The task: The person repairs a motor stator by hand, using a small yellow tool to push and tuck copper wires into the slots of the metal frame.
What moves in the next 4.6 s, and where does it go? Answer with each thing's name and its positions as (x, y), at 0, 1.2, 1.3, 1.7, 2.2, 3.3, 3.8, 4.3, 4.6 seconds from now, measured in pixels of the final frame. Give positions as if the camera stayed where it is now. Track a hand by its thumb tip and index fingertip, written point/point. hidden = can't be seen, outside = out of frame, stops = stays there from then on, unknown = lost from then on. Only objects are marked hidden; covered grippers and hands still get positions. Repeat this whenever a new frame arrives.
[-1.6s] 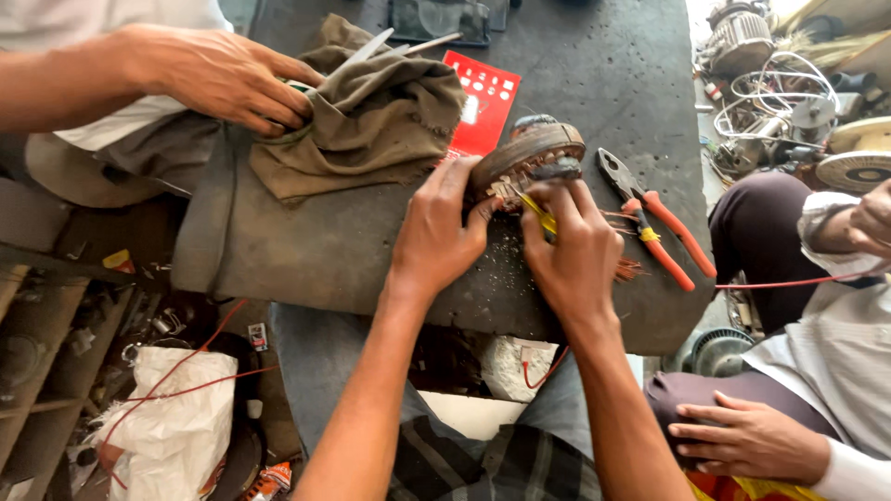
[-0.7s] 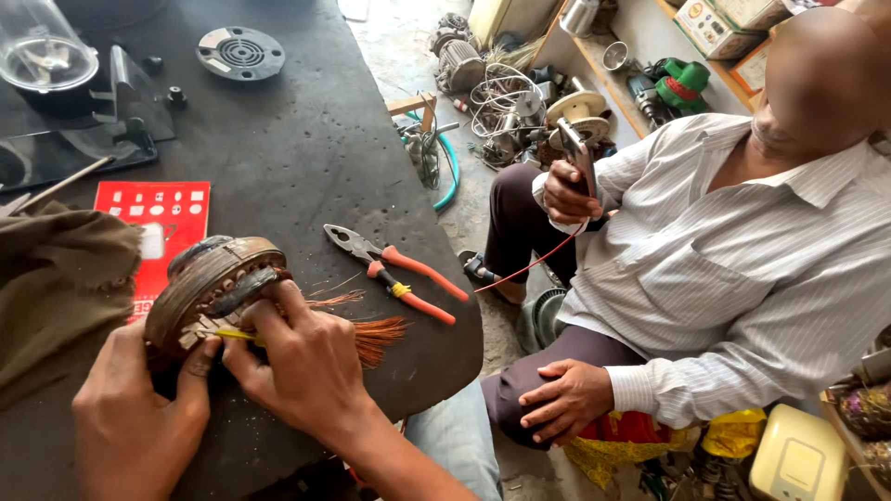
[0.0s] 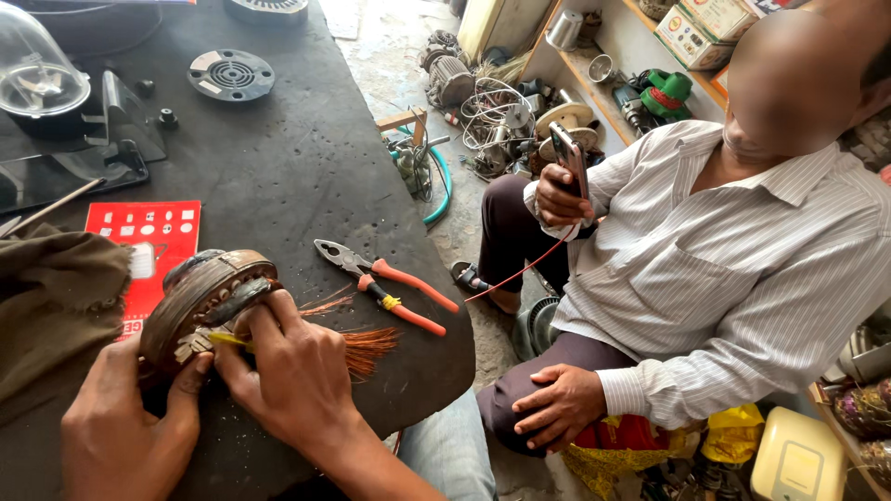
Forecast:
round metal motor stator with copper wires: (209, 309) (234, 285) (235, 282) (229, 283) (229, 283) (223, 283) (216, 281) (228, 284) (225, 281)
small yellow screwdriver: (227, 338) (397, 294) (406, 288) (314, 347) (413, 306) (290, 332) (365, 326) (294, 373) (278, 335)
left hand: (201, 358)/(161, 331) (221, 327)/(189, 305) (222, 325)/(185, 303) (217, 327)/(180, 299) (215, 329)/(177, 300) (208, 329)/(169, 297) (204, 331)/(160, 299) (214, 335)/(174, 303) (210, 332)/(170, 300)
right hand: (218, 348)/(247, 333) (355, 279)/(366, 278) (371, 268)/(382, 272) (280, 334)/(283, 301) (374, 304)/(377, 296) (272, 314)/(287, 291) (338, 314)/(338, 302) (273, 342)/(260, 324) (289, 323)/(263, 311)

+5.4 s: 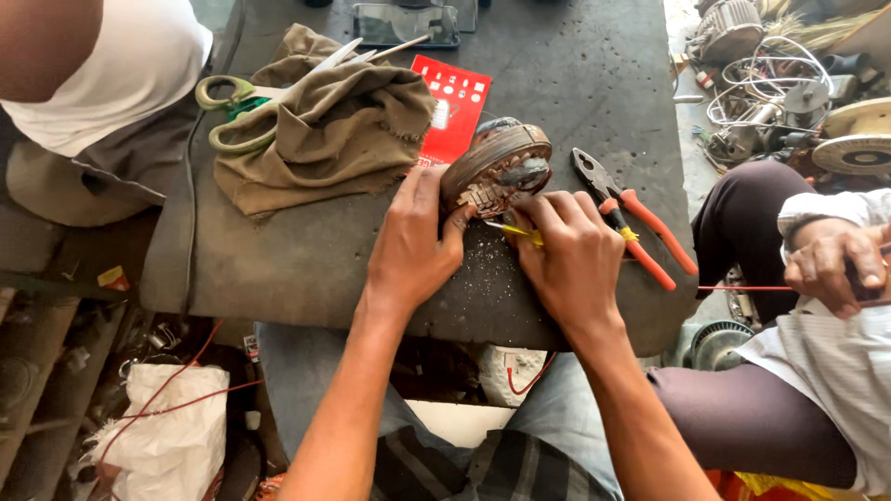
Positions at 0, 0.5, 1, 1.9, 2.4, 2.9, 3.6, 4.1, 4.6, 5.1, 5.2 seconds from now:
small yellow screwdriver: (518, 231) (604, 245) (575, 290) (521, 266) (517, 267) (514, 263) (512, 258) (512, 255) (511, 251) stops
left hand: (464, 208)/(452, 165) (463, 208)/(449, 164) (468, 209)/(456, 166) (485, 213)/(451, 171) (481, 228)/(456, 174) (474, 225)/(455, 174) (474, 222)/(458, 178) (476, 219)/(460, 181) (475, 221)/(458, 180) (483, 216)/(460, 182) (480, 214)/(461, 183)
right hand: (515, 222)/(519, 203) (583, 234)/(594, 230) (554, 265)/(571, 242) (516, 271)/(530, 263) (509, 264)/(517, 248) (503, 255)/(508, 241) (502, 253)/(510, 237) (503, 252)/(511, 234) (500, 248)/(509, 231) (500, 232)/(505, 223) (501, 234)/(507, 223)

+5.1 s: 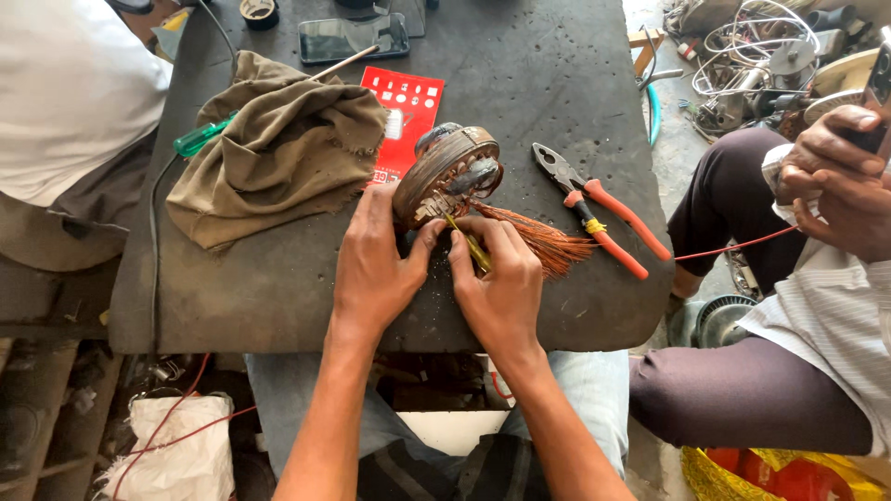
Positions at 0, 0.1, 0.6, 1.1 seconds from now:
small yellow screwdriver: (472, 246) (473, 246) (488, 232) (497, 247)
right hand: (457, 234)/(461, 224) (458, 236)/(464, 224) (472, 218)/(482, 200) (477, 233)/(495, 213)

